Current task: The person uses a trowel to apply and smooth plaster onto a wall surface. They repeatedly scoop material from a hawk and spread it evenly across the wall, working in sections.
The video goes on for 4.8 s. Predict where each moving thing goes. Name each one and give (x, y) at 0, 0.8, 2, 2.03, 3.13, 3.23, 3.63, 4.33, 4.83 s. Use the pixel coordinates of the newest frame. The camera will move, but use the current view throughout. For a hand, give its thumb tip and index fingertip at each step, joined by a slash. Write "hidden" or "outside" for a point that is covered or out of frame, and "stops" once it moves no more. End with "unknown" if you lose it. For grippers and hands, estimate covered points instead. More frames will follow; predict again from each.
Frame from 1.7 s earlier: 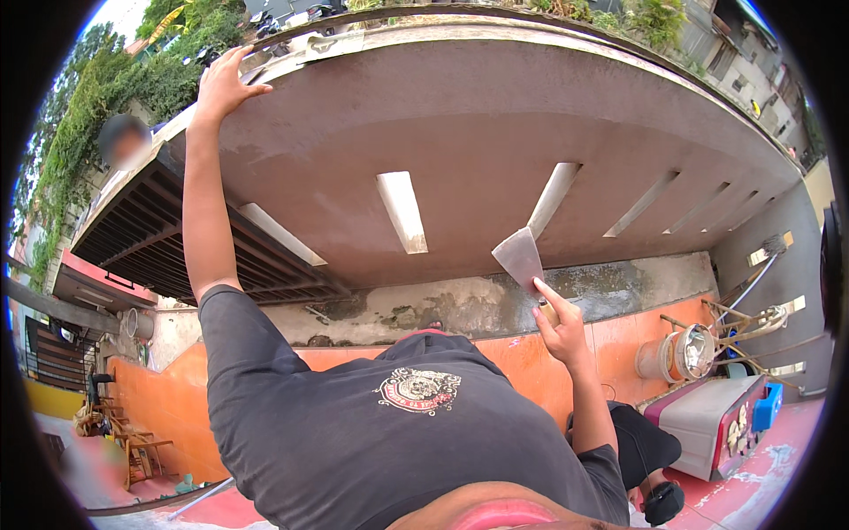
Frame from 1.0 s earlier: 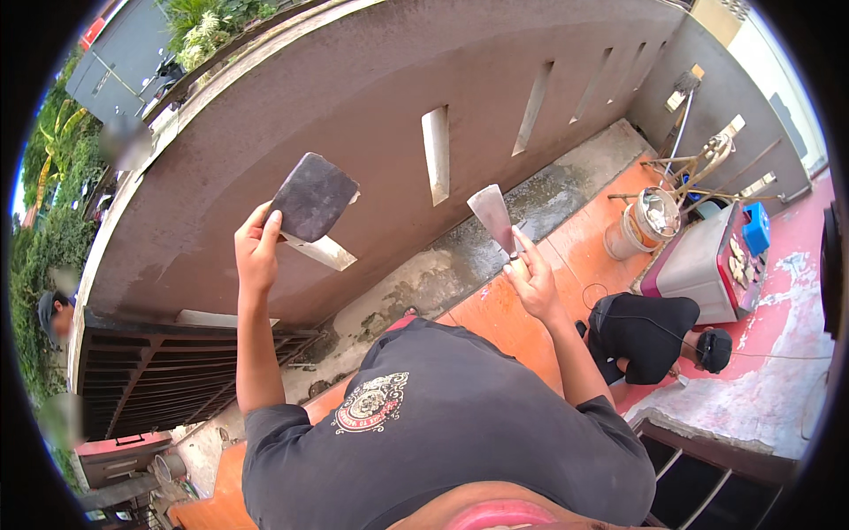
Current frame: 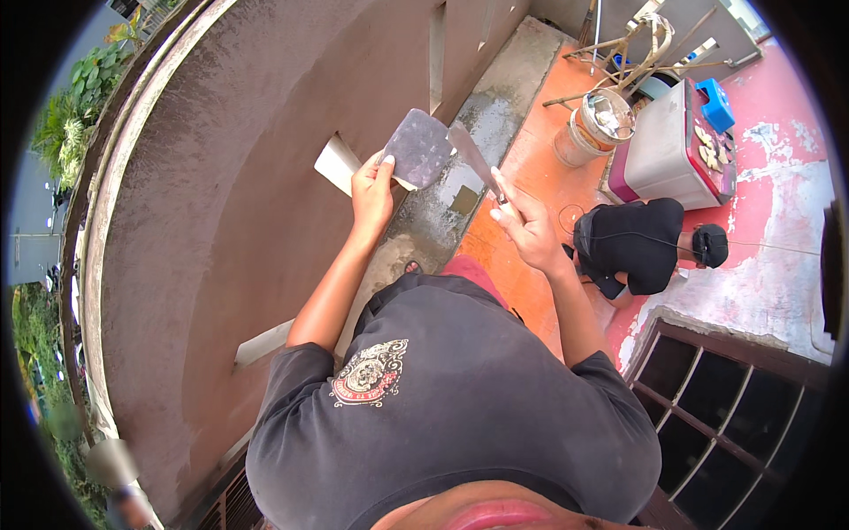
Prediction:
metal putty knife with pale handle: (478, 163) (477, 115) (483, 57) (484, 53) (480, 97) (474, 97) (467, 101) (460, 77) (412, 135)
dark square scraper plate: (418, 150) (435, 91) (446, 92) (441, 93) (436, 87) (440, 89) (431, 90) (401, 105) (83, 346)
left hand: (388, 158)/(397, 149) (408, 111)/(412, 102) (416, 110)/(416, 102) (414, 109)/(413, 101) (417, 107)/(414, 99) (420, 108)/(418, 100) (414, 111)/(409, 104) (381, 137)/(374, 126) (125, 398)/(96, 375)
right hand: (500, 210)/(488, 179) (522, 113)/(499, 112) (510, 67)/(494, 72) (512, 63)/(495, 67) (517, 84)/(498, 89) (509, 85)/(492, 89) (518, 100)/(496, 93) (493, 85)/(473, 76) (443, 133)/(421, 129)

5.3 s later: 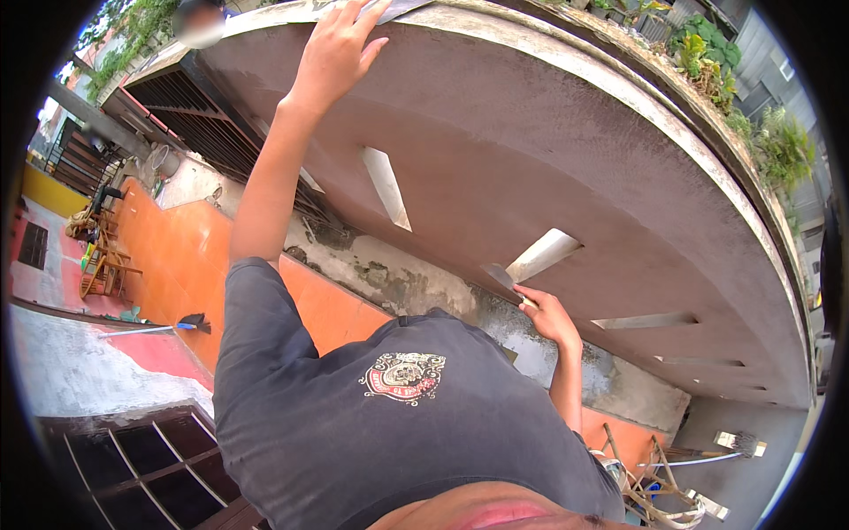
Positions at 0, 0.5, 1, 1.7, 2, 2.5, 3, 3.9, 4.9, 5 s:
metal putty knife with pale handle: (507, 281) (481, 260) (396, 253) (341, 313) (341, 305) (326, 263) (323, 219) (296, 117) (297, 108) (295, 108)
left hand: (379, 34)/(390, 9) (412, 256)/(419, 245) (415, 304)/(445, 295) (144, 466)/(175, 456) (112, 428)/(112, 410) (99, 287)/(133, 217) (106, 216)/(131, 201) (276, 129)/(298, 125) (286, 88)/(300, 104) (285, 87)/(298, 103)
right hand: (522, 307)/(517, 288) (500, 288)/(495, 259) (413, 289)/(404, 260) (352, 331)/(349, 315) (346, 316)/(341, 300) (329, 274)/(326, 260) (325, 239)/(328, 226) (293, 137)/(302, 125) (294, 137)/(291, 137) (291, 136)/(289, 141)

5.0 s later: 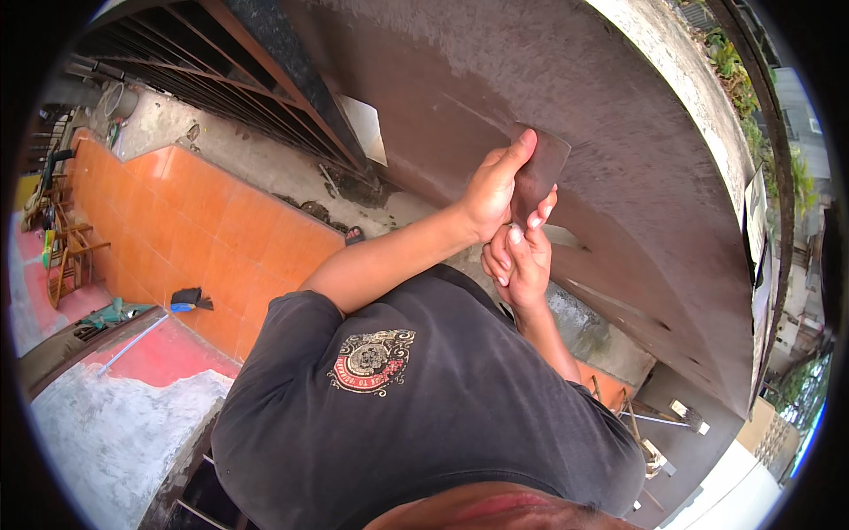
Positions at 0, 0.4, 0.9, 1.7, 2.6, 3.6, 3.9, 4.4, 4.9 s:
metal putty knife with pale handle: (536, 183) (535, 172) (532, 178) (532, 177) (535, 175) (526, 169) (529, 171) (522, 163) (511, 141)
left hand: (520, 123)/(544, 177) (518, 118)/(542, 172) (512, 118)/(540, 174) (515, 113)/(540, 171) (509, 106)/(540, 166) (509, 111)/(535, 172) (505, 105)/(534, 164) (502, 100)/(529, 161) (490, 92)/(525, 150)
right hand: (517, 229)/(509, 233) (508, 227)/(501, 230) (506, 232)/(497, 227) (509, 226)/(499, 230) (511, 226)/(500, 222) (505, 227)/(494, 224) (507, 223)/(497, 224) (504, 216)/(492, 208) (500, 209)/(487, 199)

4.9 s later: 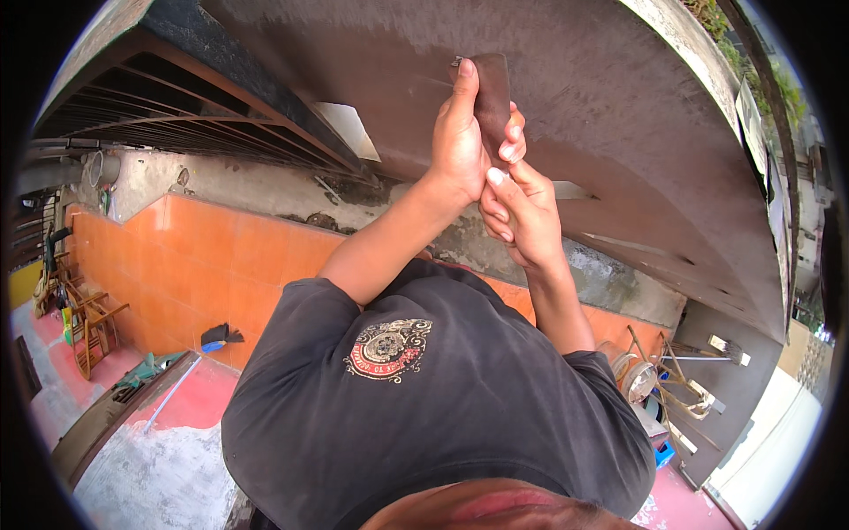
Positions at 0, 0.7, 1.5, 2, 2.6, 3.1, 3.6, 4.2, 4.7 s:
metal putty knife with pale handle: (492, 106) (485, 97) (467, 169) (465, 193) (430, 182) (467, 176) (503, 148) (524, 118) (505, 105)
left hand: (459, 63)/(509, 112) (442, 51)/(497, 94) (408, 170)/(424, 176) (363, 154)/(379, 155) (379, 151)/(390, 135) (415, 149)/(425, 144) (427, 136)/(434, 128) (488, 64)/(529, 98) (462, 58)/(509, 90)
right hand: (498, 176)/(483, 169) (499, 166)/(480, 156) (491, 216)/(482, 173) (471, 246)/(472, 205) (459, 232)/(439, 188) (504, 213)/(470, 186) (534, 188)/(504, 155) (531, 165)/(511, 161) (517, 167)/(494, 167)

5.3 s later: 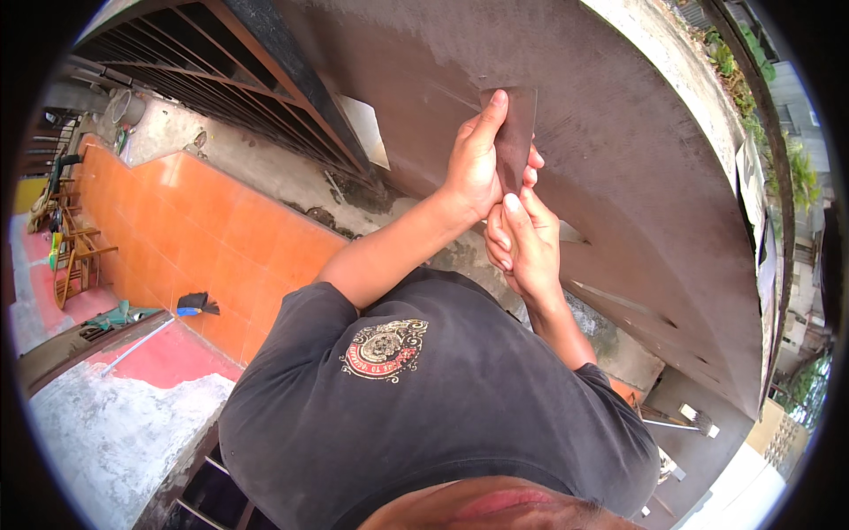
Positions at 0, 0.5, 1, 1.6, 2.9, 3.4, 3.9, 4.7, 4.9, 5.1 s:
metal putty knife with pale handle: (515, 143) (510, 140) (499, 157) (482, 142) (476, 151) (474, 122) (485, 147) (449, 109) (464, 124) (446, 100)
left hand: (479, 78)/(513, 120) (484, 92)/(517, 129) (484, 119)/(516, 147) (462, 109)/(497, 135) (457, 104)/(491, 131) (460, 95)/(495, 121) (472, 97)/(502, 128) (431, 79)/(467, 103) (446, 77)/(480, 107) (428, 68)/(465, 92)
right hand: (506, 185)/(491, 190) (512, 193)/(492, 186) (508, 203)/(495, 212) (493, 192)/(477, 194) (481, 190)/(463, 186) (488, 187)/(472, 185) (489, 179)/(470, 176) (465, 170)/(447, 167) (468, 163)/(449, 160) (465, 158)/(444, 156)

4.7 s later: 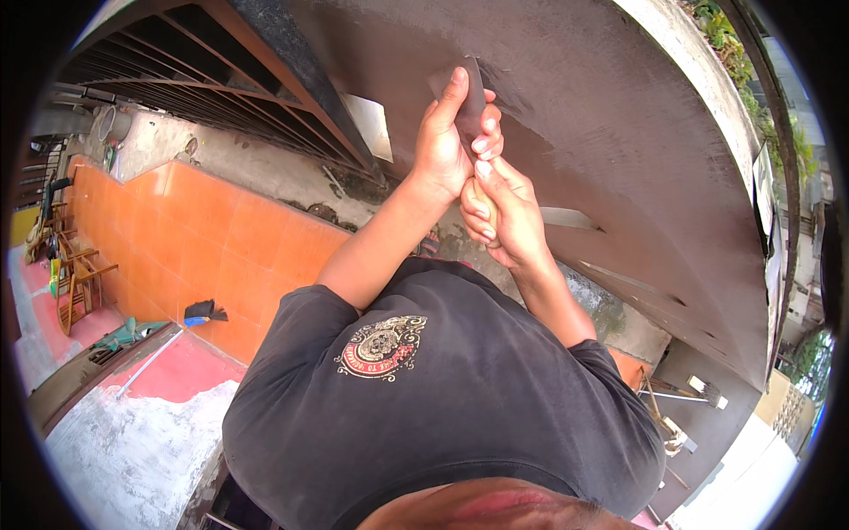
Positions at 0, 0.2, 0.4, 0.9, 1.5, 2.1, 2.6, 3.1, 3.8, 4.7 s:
metal putty knife with pale handle: (470, 109) (486, 124) (467, 100) (549, 139) (490, 145) (518, 157) (499, 141) (513, 160) stops
left hand: (450, 77)/(487, 101) (466, 76)/(500, 105) (446, 66)/(484, 90) (483, 139)/(515, 154) (455, 144)/(493, 148) (505, 130)/(531, 156) (492, 117)/(516, 146) stops
right hand: (490, 172)/(469, 168) (492, 165)/(471, 160) (490, 160)/(467, 157) (572, 182)/(552, 151) (520, 192)/(495, 155) (536, 198)/(521, 206) (524, 193)/(511, 209) (533, 203)/(509, 197) (526, 199)/(508, 201) (532, 199)/(512, 193)

